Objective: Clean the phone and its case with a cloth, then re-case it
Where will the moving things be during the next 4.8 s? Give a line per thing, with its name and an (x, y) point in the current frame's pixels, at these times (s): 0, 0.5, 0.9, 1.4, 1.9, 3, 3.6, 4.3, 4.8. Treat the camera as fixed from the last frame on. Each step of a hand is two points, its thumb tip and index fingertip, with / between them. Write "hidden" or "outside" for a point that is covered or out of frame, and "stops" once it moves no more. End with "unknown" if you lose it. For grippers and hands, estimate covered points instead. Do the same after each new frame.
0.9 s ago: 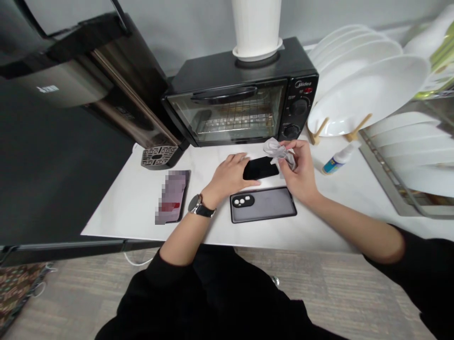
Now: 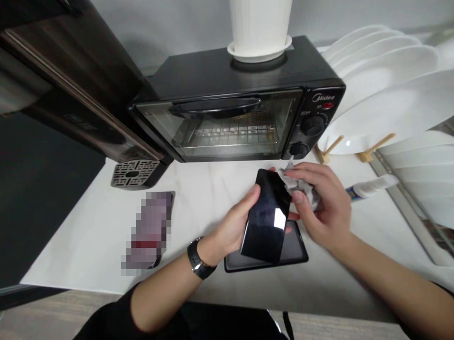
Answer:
dark gray smartphone: (267, 215) (266, 224) (264, 228) (264, 227) (263, 228) (257, 209) (249, 202) (249, 206) (255, 216)
light gray cleaning cloth: (298, 183) (280, 195) (285, 197) (290, 195) (280, 207) (265, 203) (247, 217) (249, 201) (266, 177)
left hand: (265, 188)/(279, 179) (261, 189)/(289, 203) (260, 188)/(292, 205) (263, 189)/(287, 204) (263, 191)/(286, 201) (242, 181)/(267, 174) (234, 179)/(265, 177) (241, 181)/(267, 178) (246, 183)/(271, 182)
right hand: (293, 191)/(284, 178) (278, 194)/(269, 189) (279, 191)/(274, 187) (276, 196)/(272, 193) (270, 204)/(267, 202) (260, 220)/(249, 207) (254, 269)/(238, 223) (261, 251)/(243, 205) (263, 243)/(252, 187)

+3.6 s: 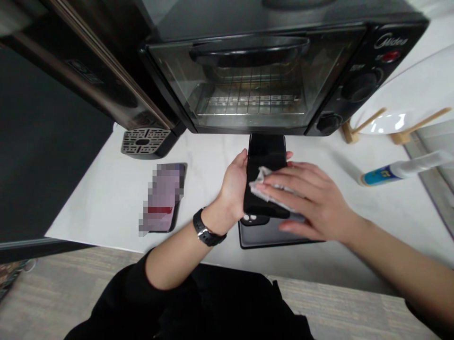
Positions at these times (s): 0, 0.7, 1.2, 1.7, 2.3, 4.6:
dark gray smartphone: (267, 176) (266, 180) (274, 190) (273, 181) (270, 181) hidden
light gray cleaning cloth: (268, 188) (271, 172) (295, 146) (260, 180) (277, 179) (283, 182)
left hand: (251, 152)/(285, 152) (259, 154)/(287, 153) (265, 156)/(293, 156) (259, 148)/(295, 154) (258, 147)/(293, 150) unknown
right hand: (274, 238)/(257, 194) (281, 222)/(264, 176) (286, 214)/(277, 156) (272, 232)/(259, 192) (279, 234)/(263, 196) (278, 244)/(268, 185)

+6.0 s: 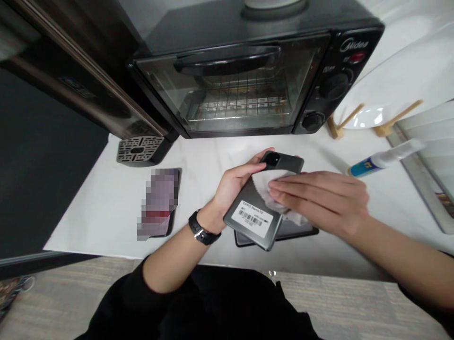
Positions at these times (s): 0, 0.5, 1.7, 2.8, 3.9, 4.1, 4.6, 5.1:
dark gray smartphone: (262, 200) (258, 194) (261, 197) (254, 186) (256, 200) (259, 205) (265, 196) (273, 193)
light gray cleaning cloth: (277, 193) (265, 181) (282, 161) (257, 176) (263, 182) (277, 164) (295, 166) (308, 178)
left hand: (268, 168)/(278, 150) (251, 146)/(273, 145) (247, 144)/(278, 142) (242, 146)/(263, 141) (242, 142)/(274, 141) (248, 147)/(288, 151) (255, 148)/(295, 159) (272, 163)/(294, 205)
right hand: (282, 203)/(268, 198) (274, 201)/(258, 189) (262, 215)/(261, 156) (258, 243)/(239, 191) (268, 217)/(247, 179) (280, 172)/(265, 146) (284, 167)/(277, 165) (289, 164)/(291, 165)

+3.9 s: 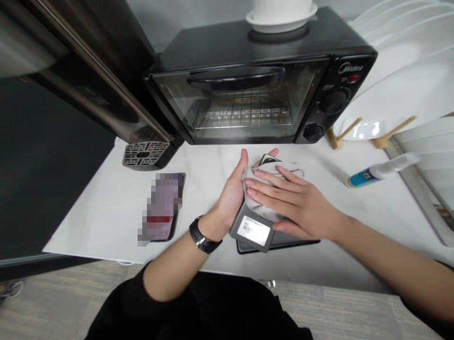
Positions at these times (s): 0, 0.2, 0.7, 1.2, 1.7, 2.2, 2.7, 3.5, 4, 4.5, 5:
dark gray smartphone: (259, 207) (262, 211) (268, 202) (276, 200) (278, 201) (276, 203) (277, 205) (277, 211) (278, 206) stops
light gray cleaning cloth: (267, 189) (280, 172) (297, 174) (311, 187) (315, 184) (309, 176) (310, 176) (311, 175) (314, 170) (318, 170) (313, 171)
left hand: (246, 150)/(277, 150) (252, 155)/(290, 159) (259, 156)/(297, 167) (276, 171)/(297, 212) (278, 172)/(299, 213) (276, 173)/(302, 212) (277, 172)/(303, 213) (279, 175)/(305, 215) (282, 175)/(307, 209) (289, 178)/(308, 200) (279, 168)/(304, 206)
right hand: (271, 224)/(252, 186) (283, 180)/(269, 154) (287, 175)/(280, 173) (293, 173)/(293, 173) (303, 161)/(288, 175) (297, 161)/(286, 164) (297, 170)/(283, 152) (291, 168)/(289, 166) (302, 161)/(299, 183) (313, 154)/(302, 185) (298, 165)/(306, 182)

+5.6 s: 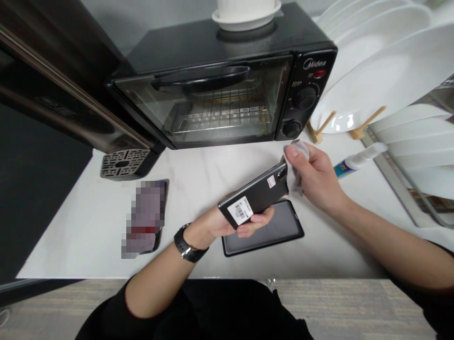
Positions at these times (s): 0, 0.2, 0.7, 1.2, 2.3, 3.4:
light gray cleaning cloth: (296, 164) (289, 164) (284, 166) (291, 166) (287, 168) (295, 171)
left hand: (270, 204)/(262, 220) (268, 201)/(280, 215) (265, 198)/(272, 212) (266, 194)/(276, 215) (269, 196)/(258, 222) (269, 195)/(260, 221)
right hand: (284, 149)/(289, 166) (276, 163)/(283, 162) (264, 183)/(279, 157) (277, 160)/(279, 167) (270, 179)/(272, 164) (283, 159)/(279, 174)

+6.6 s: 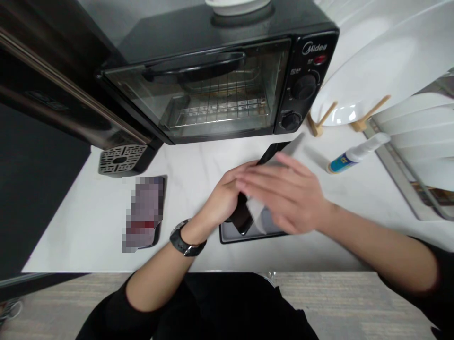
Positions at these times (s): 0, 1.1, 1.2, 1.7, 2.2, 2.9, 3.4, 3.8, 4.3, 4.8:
dark gray smartphone: (257, 189) (259, 174) (253, 184) (252, 188) (256, 178) (245, 184) (243, 184) (245, 186) (248, 167) (247, 176)
light gray cleaning cloth: (268, 191) (245, 206) (260, 182) (262, 176) (246, 205) (249, 187) (252, 169) (254, 164) (238, 199) (246, 169)
left hand: (259, 170)/(267, 165) (255, 166)/(262, 166) (255, 164)/(262, 164) (256, 166)/(261, 165) (253, 167)/(256, 166) (223, 143)/(258, 150) (221, 145)/(265, 155) (218, 145)/(259, 151) (214, 143)/(250, 149) (210, 146)/(256, 143)
right hand: (267, 210)/(239, 196) (260, 194)/(245, 192) (263, 186)/(248, 179) (257, 187)/(249, 173) (255, 199)/(239, 195) (250, 197)/(233, 171) (243, 226)/(233, 159) (238, 233)/(232, 162) (237, 279)/(216, 194) (227, 252)/(229, 170)

